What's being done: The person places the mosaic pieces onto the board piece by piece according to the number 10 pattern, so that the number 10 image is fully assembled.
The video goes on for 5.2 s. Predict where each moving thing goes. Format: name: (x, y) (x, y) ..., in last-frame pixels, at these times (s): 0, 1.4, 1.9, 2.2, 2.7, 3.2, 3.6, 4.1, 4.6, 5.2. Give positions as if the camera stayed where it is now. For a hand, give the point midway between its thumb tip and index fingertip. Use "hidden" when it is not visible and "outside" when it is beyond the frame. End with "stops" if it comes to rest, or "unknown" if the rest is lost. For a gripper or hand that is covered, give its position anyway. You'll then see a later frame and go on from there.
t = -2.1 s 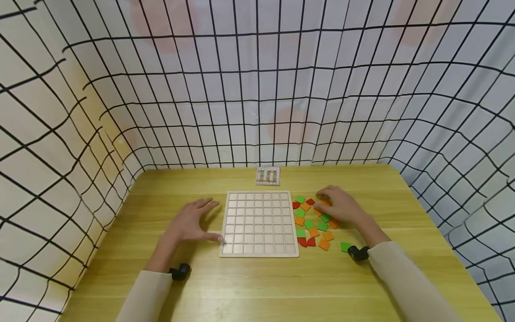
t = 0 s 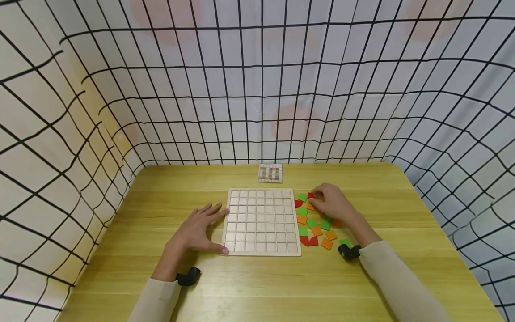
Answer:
red quarter-circle tile: (311, 195) (277, 199) stops
orange square tile: (330, 204) (330, 204) (330, 204) (330, 204) (330, 204) (331, 202) (331, 204) (327, 200) (311, 197) (282, 198)
right hand: (313, 197) (279, 201) (291, 197) (309, 195) (332, 198) (335, 202) (334, 205) (331, 201) (314, 198) (285, 199)

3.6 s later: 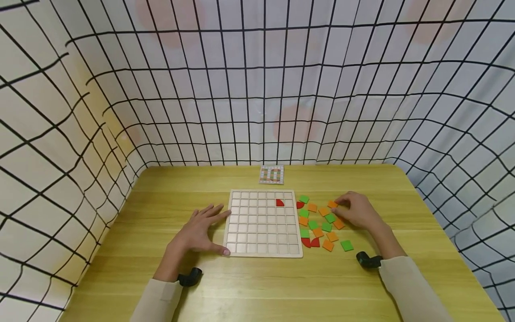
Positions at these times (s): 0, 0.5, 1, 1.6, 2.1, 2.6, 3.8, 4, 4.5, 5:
orange square tile: (332, 205) (329, 202) (313, 198) (283, 199) (274, 202) stops
right hand: (336, 206) (332, 203) (316, 199) (287, 200) (277, 202) (275, 202) (301, 202) (302, 204) (313, 204) (311, 203)

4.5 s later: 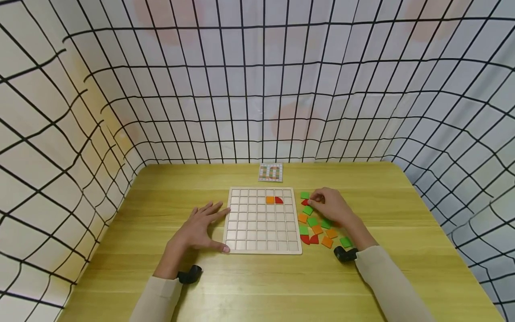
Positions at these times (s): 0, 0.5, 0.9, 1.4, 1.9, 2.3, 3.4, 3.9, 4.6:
red quarter-circle tile: (305, 202) (306, 202) (306, 202) (308, 200) (309, 199) (309, 198) (273, 193) (263, 199) (261, 200)
right hand: (311, 202) (310, 201) (311, 201) (311, 201) (313, 200) (311, 200) (276, 194) (265, 199) (265, 200)

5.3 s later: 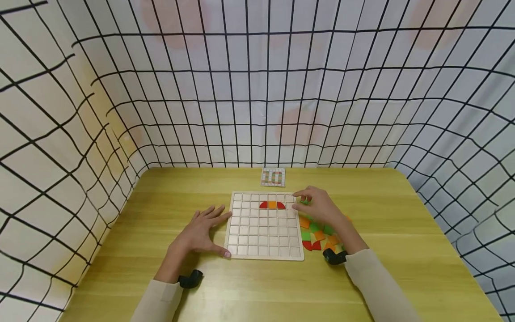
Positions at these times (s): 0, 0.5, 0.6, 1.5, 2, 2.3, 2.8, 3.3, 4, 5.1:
green square tile: (336, 222) (336, 222) (336, 222) (336, 222) (340, 218) (339, 218) (330, 212) (306, 205) (284, 211) (282, 213)
right hand: (295, 201) (318, 208) (322, 209) (340, 219) (344, 220) (342, 218) (333, 213) (309, 208) (287, 212) (292, 210)

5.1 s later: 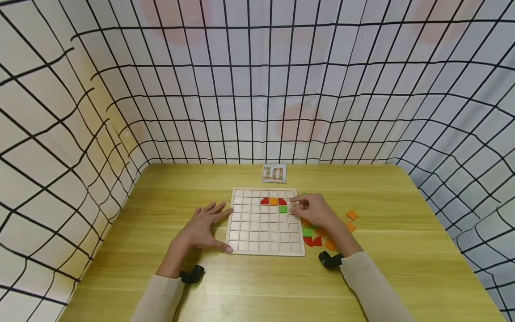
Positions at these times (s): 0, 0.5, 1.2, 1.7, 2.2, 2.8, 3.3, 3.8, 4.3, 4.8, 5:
green square tile: (312, 212) (312, 212) (312, 212) (312, 210) (310, 208) (291, 205) (272, 206) (266, 207) stops
right hand: (293, 206) (311, 206) (315, 212) (315, 213) (312, 210) (294, 207) (275, 207) (269, 208) (267, 208) (274, 206) (286, 205)

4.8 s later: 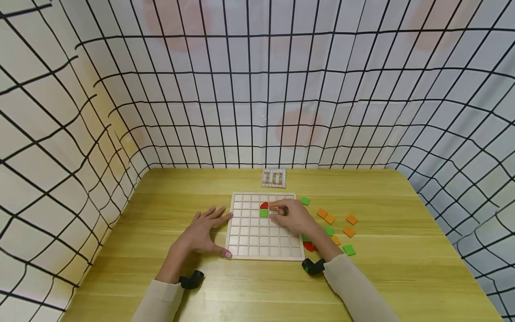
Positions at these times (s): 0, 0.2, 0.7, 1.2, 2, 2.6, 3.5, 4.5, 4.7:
orange square tile: (352, 219) (352, 219) (352, 219) (352, 219) (352, 218) (337, 211) (291, 216) (282, 221) (282, 221)
right hand: (273, 211) (285, 209) (330, 209) (351, 217) (356, 220) (340, 214) (295, 218) (286, 222) (288, 221)

